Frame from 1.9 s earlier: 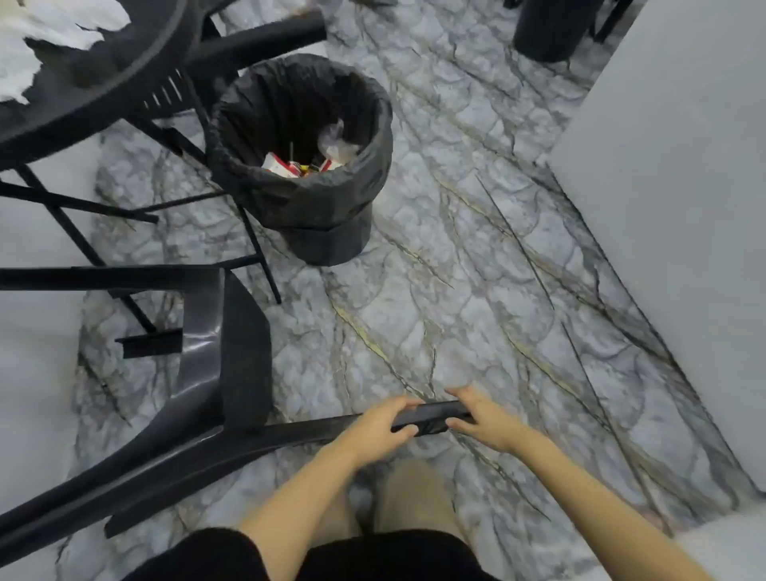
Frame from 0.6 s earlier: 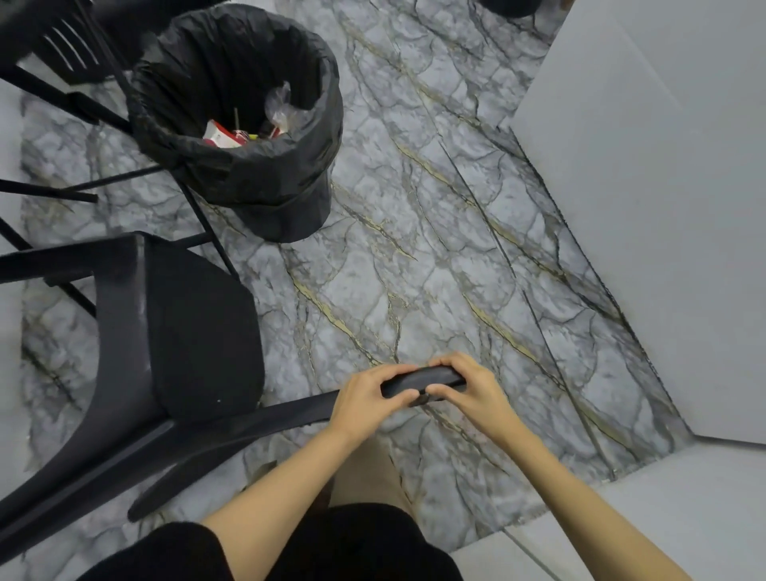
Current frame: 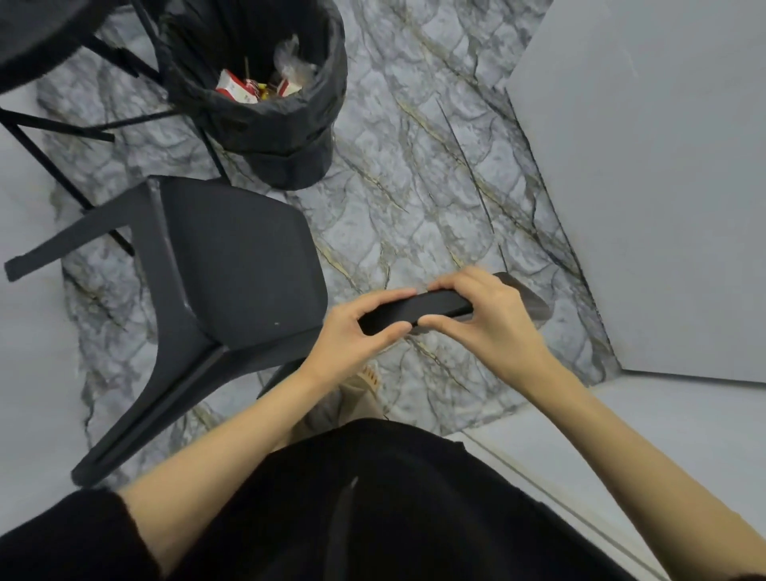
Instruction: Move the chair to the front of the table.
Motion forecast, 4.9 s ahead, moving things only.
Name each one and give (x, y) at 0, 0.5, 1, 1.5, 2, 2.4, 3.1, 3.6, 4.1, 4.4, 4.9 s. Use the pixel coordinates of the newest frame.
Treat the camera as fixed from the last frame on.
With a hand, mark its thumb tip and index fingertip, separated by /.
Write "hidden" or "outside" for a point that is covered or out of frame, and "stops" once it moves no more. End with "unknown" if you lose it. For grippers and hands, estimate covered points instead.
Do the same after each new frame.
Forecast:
black plastic chair: (251, 317) (144, 360) (23, 402) outside outside outside outside outside outside outside outside
left hand: (413, 323)/(418, 290) (264, 393)/(277, 354) outside/(8, 442) outside outside outside outside outside outside outside outside
right hand: (420, 318)/(426, 291) (278, 387)/(286, 344) (97, 514)/(135, 441) outside (151, 466)/(173, 423) (144, 433)/(161, 383) (49, 320)/(96, 315) outside/(1, 195) outside outside outside

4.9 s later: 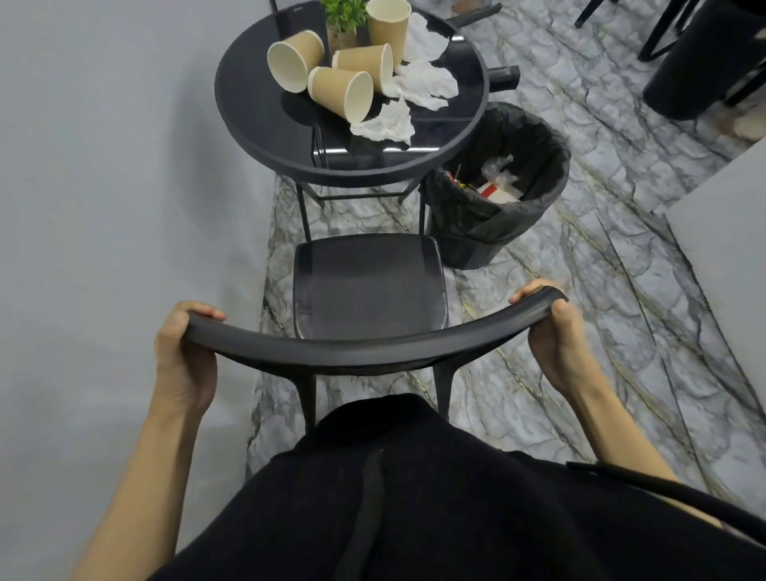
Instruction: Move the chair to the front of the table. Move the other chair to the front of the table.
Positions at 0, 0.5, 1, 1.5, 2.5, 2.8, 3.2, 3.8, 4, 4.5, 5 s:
black plastic chair: (371, 329) (380, 376) (401, 370) (401, 370) hidden hidden hidden hidden hidden hidden hidden
left hand: (189, 313)/(213, 316) (194, 366)/(219, 366) (250, 306)/(264, 288) (446, 272)/(446, 240) (708, 285)/(698, 260) (728, 249)/(717, 226) (741, 157)/(726, 143) (717, 54)/(700, 48) (704, 28)/(687, 25) outside outside
right hand: (547, 292)/(518, 290) (552, 352)/(521, 337) (526, 295)/(500, 298) (510, 278)/(522, 261) outside outside outside (760, 57)/(753, 55) (744, 26)/(735, 26) outside outside

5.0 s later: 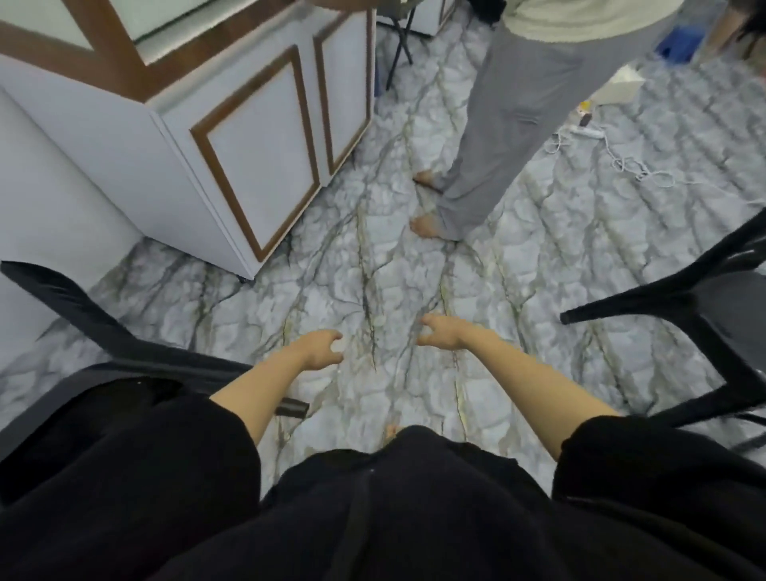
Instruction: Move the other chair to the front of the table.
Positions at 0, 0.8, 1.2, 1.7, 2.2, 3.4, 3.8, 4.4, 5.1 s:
black plastic chair: (84, 401) (84, 401) (84, 401) (84, 401) (84, 401) (100, 387) (95, 395) (73, 383) outside
left hand: (342, 354)/(338, 330) (150, 230)/(130, 232) (50, 242)/(30, 256) outside outside (16, 276)/(9, 298) outside outside outside
right hand: (411, 339)/(417, 318) (186, 189)/(179, 186) (58, 206)/(44, 212) outside outside (1, 272)/outside outside outside outside

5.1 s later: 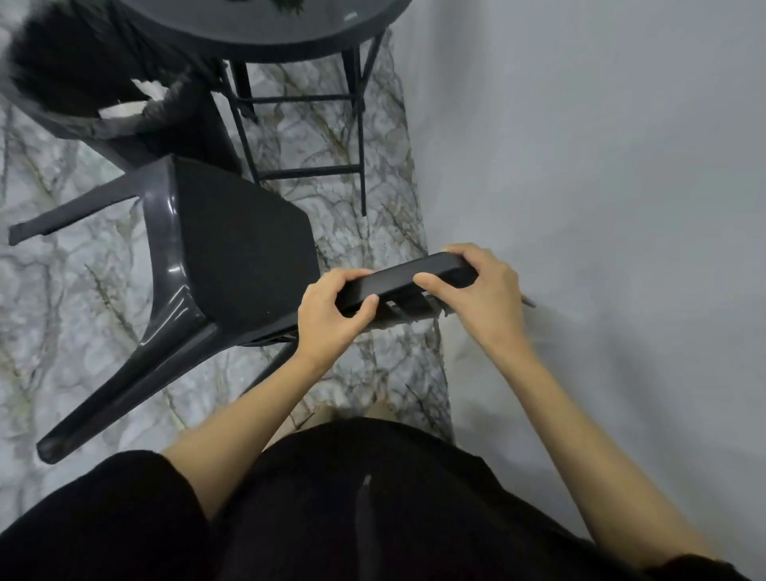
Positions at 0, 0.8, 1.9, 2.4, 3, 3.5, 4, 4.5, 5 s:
black plastic chair: (251, 300) (177, 308) (77, 350) (92, 345) (75, 332) (155, 294) (271, 252) (306, 221) (309, 227)
left hand: (375, 291)/(373, 276) (94, 346)/(108, 315) unknown
right hand: (416, 273)/(433, 253) (75, 332)/(139, 297) outside outside/(40, 333) outside/(38, 309) (77, 194)/(139, 201) (352, 68)/(362, 97) (410, 40)/(415, 61) (410, 67)/(411, 97)

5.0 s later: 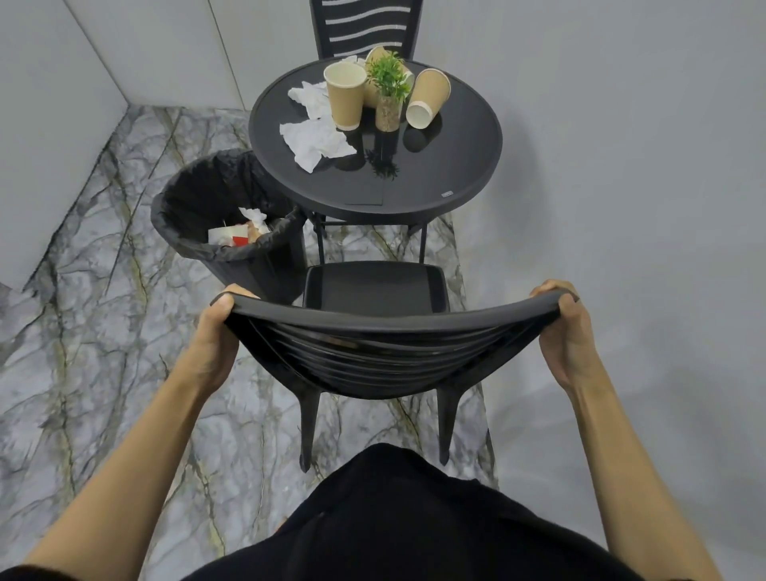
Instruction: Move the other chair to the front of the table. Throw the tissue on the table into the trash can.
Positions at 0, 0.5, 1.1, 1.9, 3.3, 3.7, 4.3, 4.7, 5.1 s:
black plastic chair: (379, 341) (379, 385) (329, 224) stops
left hand: (236, 294)/(260, 307) (229, 383)/(264, 370) (203, 363)/(228, 340) (72, 363)/(69, 337) outside (45, 34)/(58, 29) (205, 2)/(222, 1) (301, 5)/(322, 9) (317, 33)/(334, 44)
right hand: (561, 290)/(541, 292) (574, 373)/(548, 357) (499, 331)/(491, 331) (140, 333)/(155, 303) (40, 91)/(64, 86) (80, 46)/(110, 50) (217, 3)/(242, 11) (305, 4)/(326, 12) (311, 38)/(327, 43)

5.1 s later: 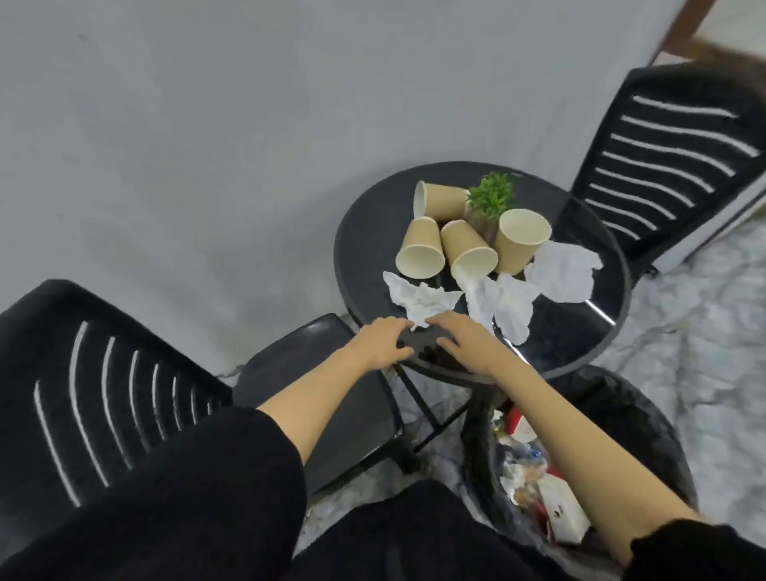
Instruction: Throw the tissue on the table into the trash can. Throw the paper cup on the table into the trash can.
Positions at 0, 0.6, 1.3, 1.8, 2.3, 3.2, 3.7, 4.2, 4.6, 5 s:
crumpled white tissue: (419, 298) (425, 300) (476, 289) (511, 300) (501, 313) (593, 373) (605, 437) (559, 442) (531, 435) (531, 435)
crumpled white tissue: (500, 302) (505, 300) (512, 302) (518, 321) (519, 325) (578, 390) (596, 446) (547, 455) (529, 451) (529, 451)
flat white tissue: (564, 271) (564, 271) (564, 271) (559, 269) (548, 274) (652, 385) (651, 459) (624, 473) (566, 422) (566, 422)
left hand: (412, 349)/(412, 320) (421, 315)/(432, 296) (477, 290)/(487, 290) (529, 297)/(539, 286) (518, 318)/(526, 303) (611, 356)/(636, 359) (647, 409)/(667, 413) (640, 415)/(657, 406) (579, 342)/(595, 325) (490, 284)/(497, 264)
right hand: (439, 340)/(427, 320) (477, 317)/(466, 307) (527, 303)/(521, 296) (578, 275)/(573, 269) (570, 293)/(566, 286) (697, 403)/(694, 396) (707, 477)/(704, 469) (681, 441)/(685, 434) (623, 349)/(627, 337) (548, 289)/(554, 271)

